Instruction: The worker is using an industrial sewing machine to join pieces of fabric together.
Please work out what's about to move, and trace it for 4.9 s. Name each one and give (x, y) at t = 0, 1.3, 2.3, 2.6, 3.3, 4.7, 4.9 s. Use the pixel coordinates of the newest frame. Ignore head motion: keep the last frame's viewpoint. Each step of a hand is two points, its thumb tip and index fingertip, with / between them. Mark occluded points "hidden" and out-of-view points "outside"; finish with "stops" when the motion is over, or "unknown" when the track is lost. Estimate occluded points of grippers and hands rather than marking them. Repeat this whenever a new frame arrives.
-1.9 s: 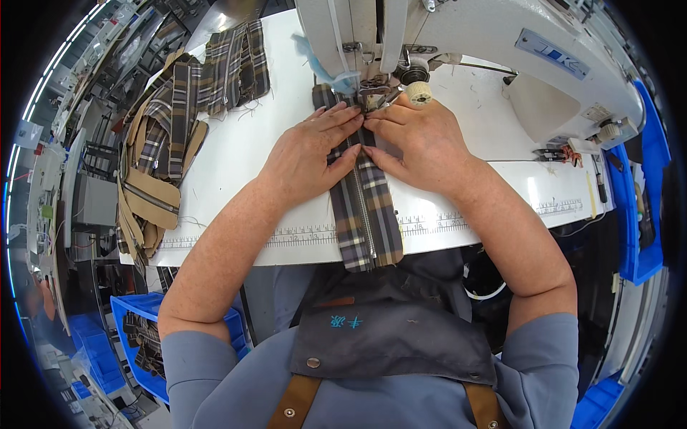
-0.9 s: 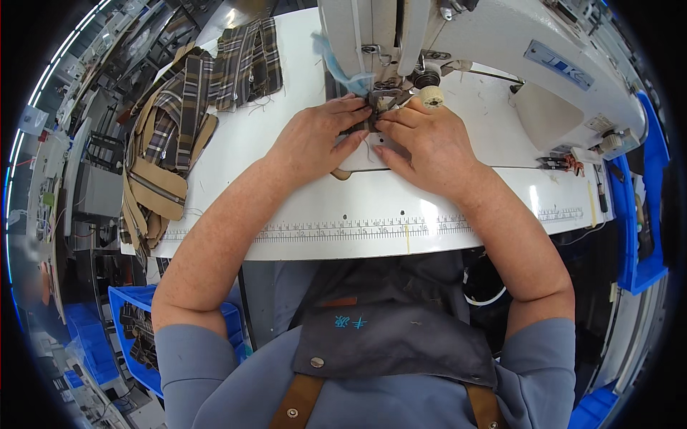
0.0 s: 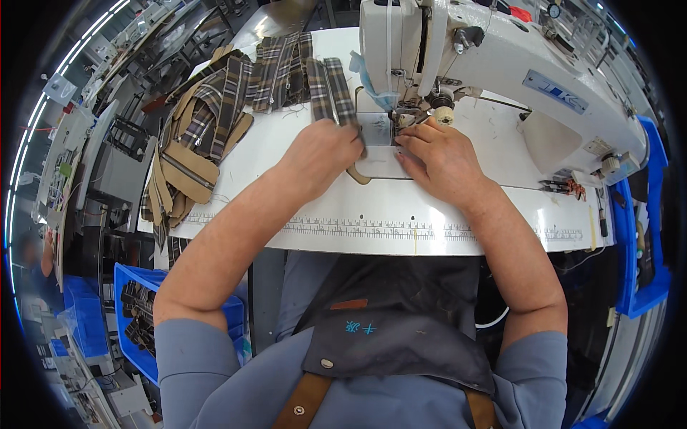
plaid fabric zipper panel: (335, 105) (374, 209) (378, 172) (378, 143) (366, 84) (286, 71) (286, 71)
plaid fabric zipper panel: (233, 102) (233, 102) (233, 102) (233, 102) (233, 102) (237, 118) (348, 211)
left hand: (342, 153)/(350, 145) (373, 162)/(379, 137) (386, 173)/(389, 136) (386, 173)/(389, 137) (384, 148)/(386, 126) (234, 89)/(227, 103) (336, 174)/(329, 186)
right hand: (403, 158)/(401, 143) (400, 167)/(400, 147) (401, 167)/(406, 146) (401, 167)/(405, 145) (403, 162)/(403, 146) (405, 161)/(402, 141) (397, 171)/(389, 130)

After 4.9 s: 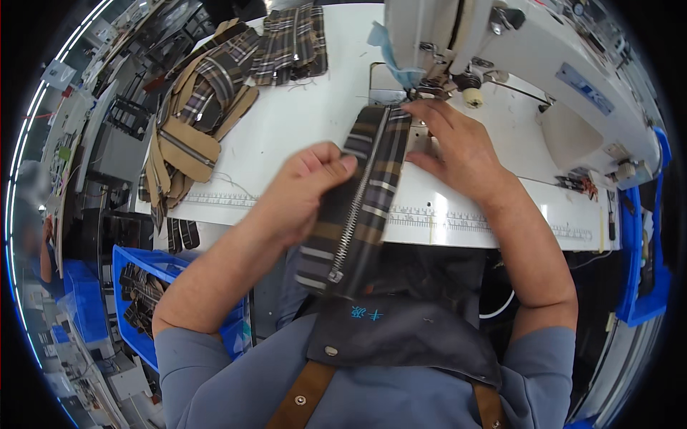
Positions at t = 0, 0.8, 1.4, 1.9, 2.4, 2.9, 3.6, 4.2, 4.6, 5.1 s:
plaid fabric zipper panel: (360, 193) (386, 194) (388, 195) (393, 153) (391, 100) (386, 61) (338, 54) (425, 188) (410, 190) (393, 197)
left hand: (351, 153)/(342, 165) (396, 145)/(401, 118) (394, 140)/(403, 113) (396, 146)/(405, 113) (397, 137)/(404, 115) (398, 119)/(403, 100) (354, 109)/(359, 102) (393, 118)/(396, 116) (399, 126)/(405, 118) (394, 138)/(406, 121)
right hand: (413, 153)/(408, 109) (423, 149)/(411, 134) (421, 149)/(416, 133) (414, 152)/(419, 126) (415, 150)/(419, 126) (415, 147)/(419, 127) (425, 140)/(422, 123) (431, 139)/(413, 118) (438, 147)/(418, 134) (424, 157)/(412, 140)

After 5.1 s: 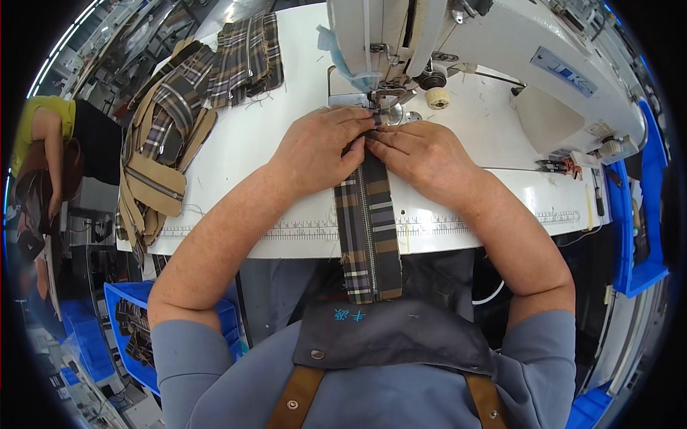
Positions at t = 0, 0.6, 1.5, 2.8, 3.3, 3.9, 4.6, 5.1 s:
plaid fabric zipper panel: (365, 206) (361, 207) (364, 169) (332, 51) (333, 27) (252, 54) stops
dark plaid zipper panel with tan back: hidden hidden hidden hidden hidden hidden (99, 194) (369, 208)
left hand: (359, 144)/(369, 124) (355, 141)/(369, 118) (367, 161)/(367, 121) (356, 111)/(359, 100) (312, 77)/(313, 78) (133, 145)/(116, 142) (88, 186)/(69, 176) (362, 203)/(355, 153)
right hand: (393, 160)/(378, 144) (389, 153)/(383, 137) (383, 153)/(387, 128) (387, 148)/(388, 129) (389, 144)/(386, 124) (394, 140)/(387, 119) (393, 132)/(383, 113) (396, 156)/(374, 143)

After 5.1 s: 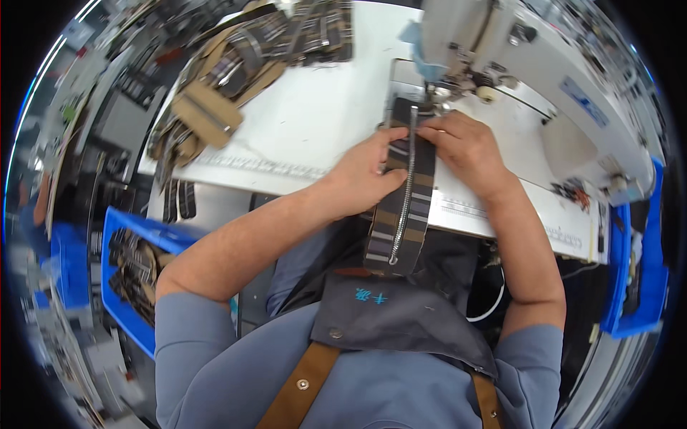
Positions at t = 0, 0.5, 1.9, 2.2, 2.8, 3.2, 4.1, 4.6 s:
dark plaid zipper panel with tan back: (406, 184) (387, 182) (408, 158) (413, 125) (414, 67) (409, 49) (329, 156) (358, 177)
left hand: (404, 176)/(405, 134) (408, 133)/(421, 115) (416, 134)/(421, 110) (416, 133)/(421, 110) (432, 124)/(431, 123) (432, 104)/(430, 99) (323, 200)/(326, 180) (325, 121)/(333, 114)
right hand: (438, 147)/(424, 130) (425, 154)/(424, 138) (426, 146)/(435, 122) (428, 146)/(435, 121) (444, 141)/(443, 115) (447, 133)/(444, 111) (443, 133)/(440, 114) (435, 133)/(435, 117)

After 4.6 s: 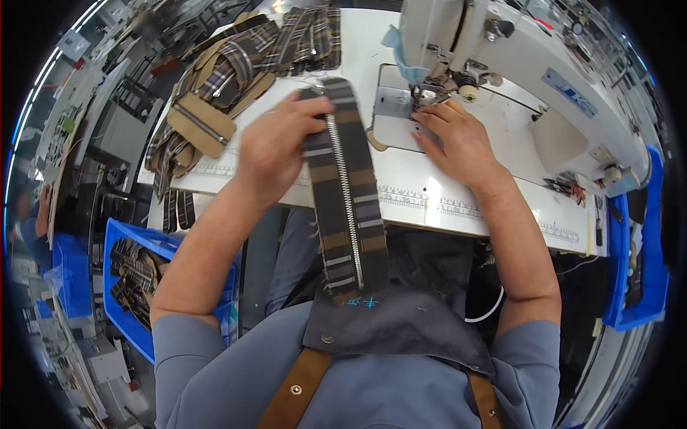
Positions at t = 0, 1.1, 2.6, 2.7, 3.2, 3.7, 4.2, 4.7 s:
dark plaid zipper panel with tan back: (343, 182) (382, 184) (401, 97) (400, 88) (392, 64) (365, 83) (313, 207) (337, 204)
left hand: (309, 130)/(316, 122) (408, 161)/(407, 115) (397, 152)/(407, 117) (397, 151)/(408, 117) (400, 119)/(402, 90) (337, 130)/(352, 113) (220, 228)/(220, 206) (239, 214)/(241, 195)
right hand: (421, 135)/(421, 118) (417, 144)/(422, 125) (414, 144)/(423, 126) (414, 144)/(423, 126) (419, 139)/(424, 124) (421, 137)/(422, 128) (401, 149)/(393, 123) (429, 201)/(422, 168)

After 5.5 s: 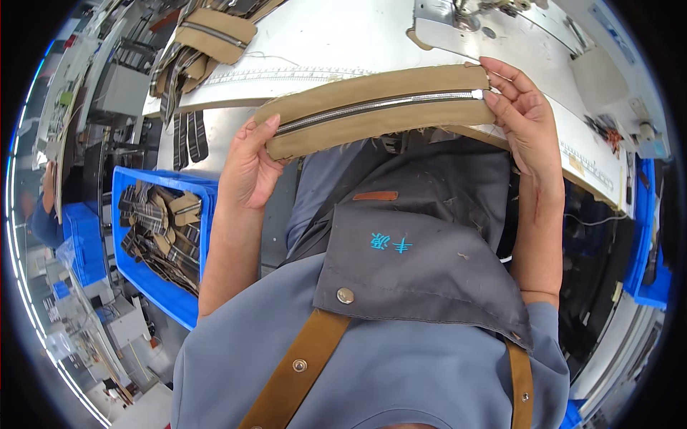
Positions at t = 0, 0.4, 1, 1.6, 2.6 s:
dark plaid zipper panel with tan back: (370, 107) (370, 105) (401, 135) outside outside
left hand: (268, 117)/(283, 102) (252, 105)/(300, 99) (268, 99)/(361, 112) outside outside
right hand: (486, 92)/(479, 60) (484, 77)/(476, 50) (495, 65)/(488, 45) (400, 32)/(399, 9) outside

